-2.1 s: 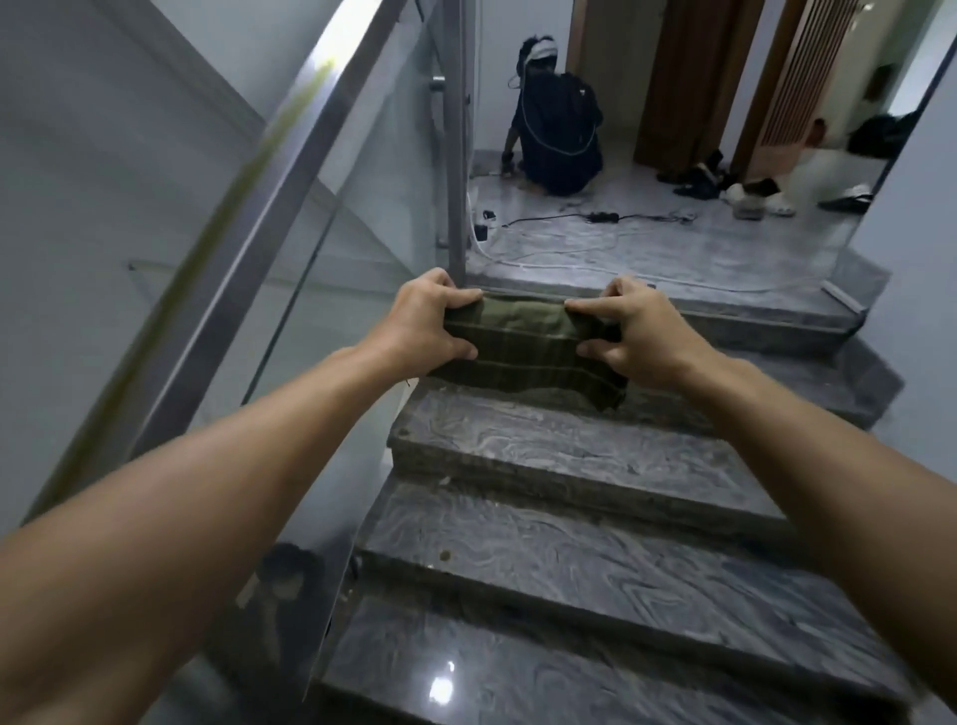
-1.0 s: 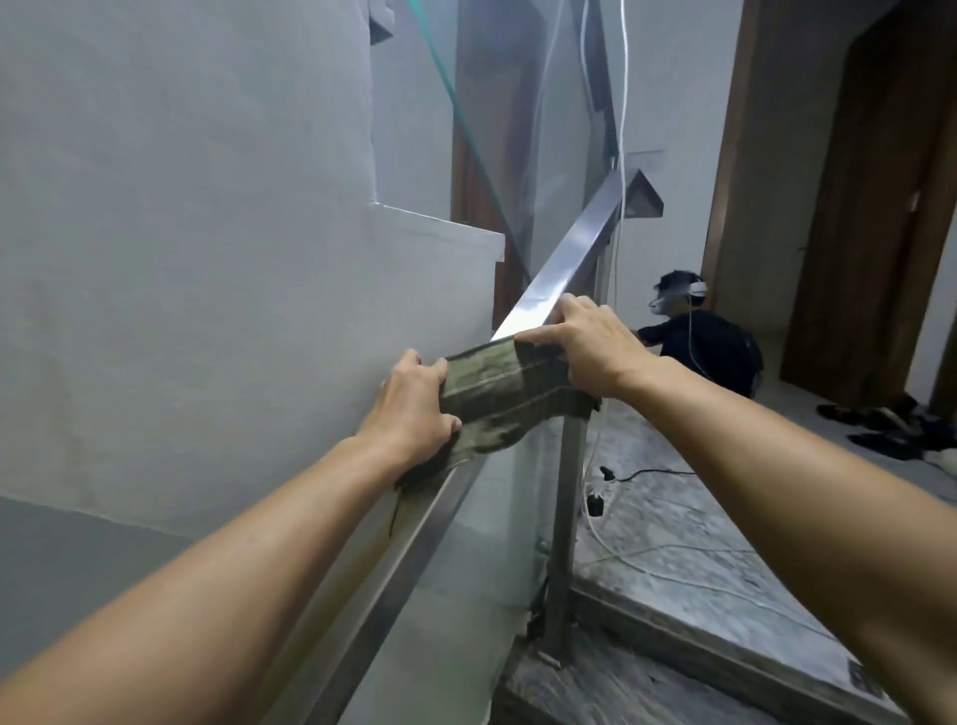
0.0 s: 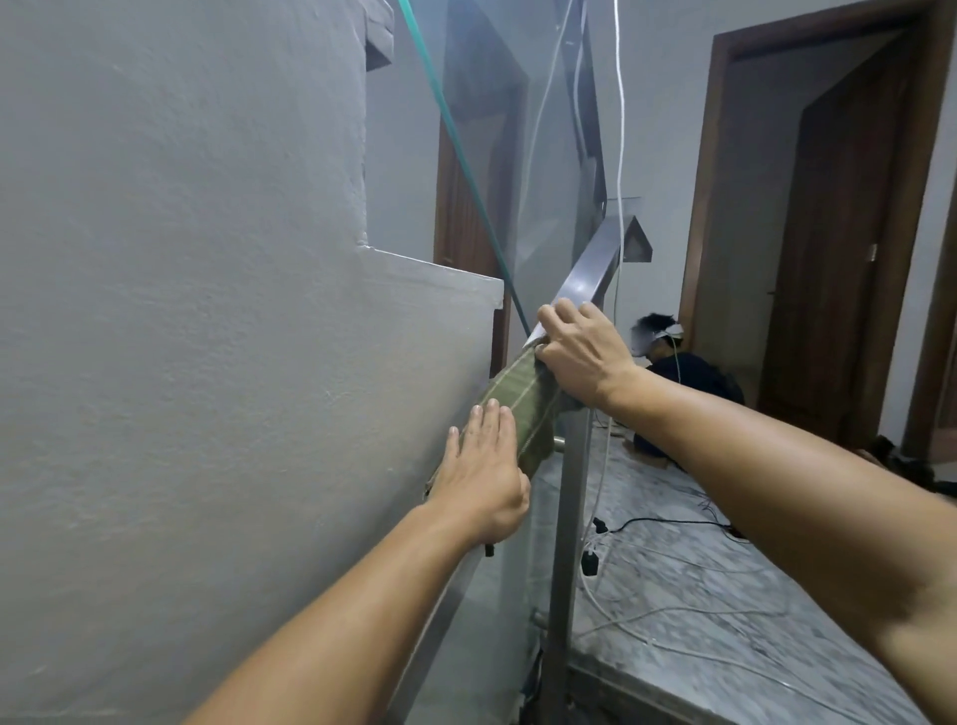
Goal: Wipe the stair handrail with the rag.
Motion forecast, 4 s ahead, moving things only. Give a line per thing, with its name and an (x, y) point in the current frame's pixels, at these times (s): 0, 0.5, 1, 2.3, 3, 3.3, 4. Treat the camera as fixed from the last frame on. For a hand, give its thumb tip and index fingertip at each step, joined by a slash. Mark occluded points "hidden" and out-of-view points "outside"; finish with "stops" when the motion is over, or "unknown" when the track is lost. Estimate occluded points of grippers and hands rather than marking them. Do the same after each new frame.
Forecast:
dark green plaid rag: (522, 404) (499, 439) (417, 597) hidden hidden hidden hidden
left hand: (514, 465)/(502, 402) (495, 499)/(473, 436) (399, 690)/(364, 597) unknown
right hand: (550, 349)/(551, 351) (515, 410)/(497, 377) (454, 557)/(424, 483) unknown

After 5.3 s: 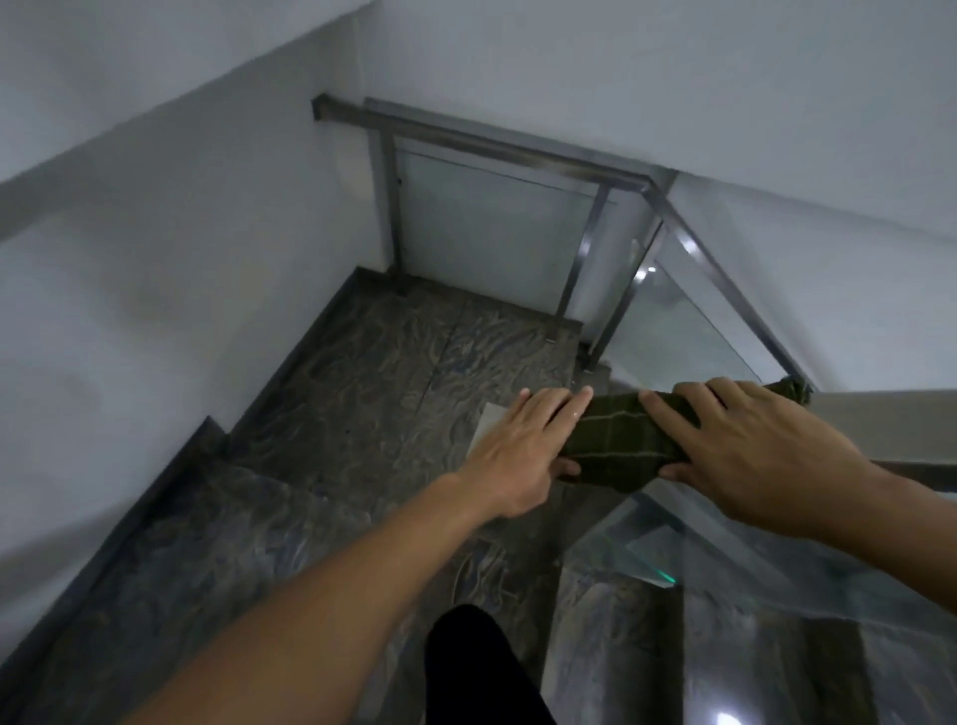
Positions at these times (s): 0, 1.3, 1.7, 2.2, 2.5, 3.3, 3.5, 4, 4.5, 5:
dark green plaid rag: (619, 438) (522, 425) (504, 453) (483, 473) (474, 471) (478, 454) (491, 443) (530, 430) (566, 448) (574, 446)
left hand: (575, 459)/(586, 383) (493, 424)/(550, 394) (503, 457)/(532, 466) (485, 445)/(504, 469) (471, 439)/(497, 460) (469, 431)/(507, 445) (503, 428)/(535, 445) (559, 448)/(588, 467) (598, 470)/(627, 491) (604, 462)/(635, 476)
right hand: (658, 458)/(657, 390) (511, 480)/(546, 423) (481, 475)/(507, 457) (444, 499)/(489, 480) (453, 485)/(479, 505) (455, 476)/(480, 484) (463, 452)/(487, 465) (496, 383)/(516, 414) (535, 390)/(554, 431) (537, 392)/(558, 427)

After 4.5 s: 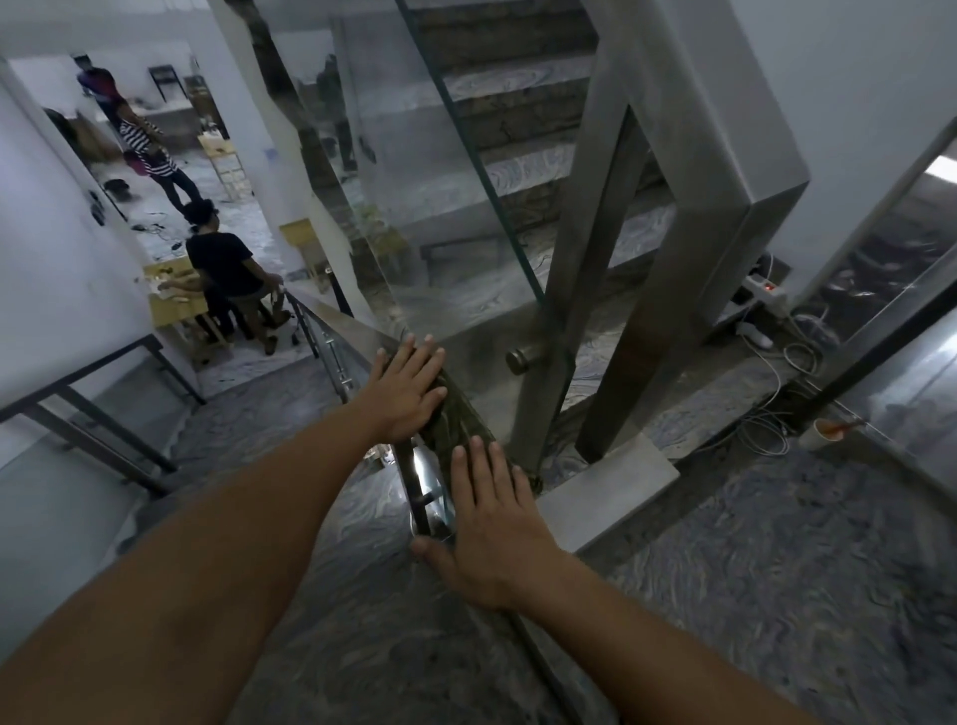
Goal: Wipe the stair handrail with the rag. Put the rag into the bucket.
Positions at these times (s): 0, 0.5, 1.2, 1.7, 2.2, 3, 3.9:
dark green plaid rag: (456, 426) (446, 417) (552, 514) (651, 490) (762, 469) outside outside
left hand: (442, 384)/(439, 344) (424, 386)/(411, 349) (523, 530)/(481, 468) (625, 539)/(625, 469) (700, 463)/(700, 441) outside outside
right hand: (412, 535)/(459, 443) (418, 524)/(450, 441) (609, 534)/(599, 496) (680, 486)/(658, 474) (834, 492)/(813, 479) outside outside

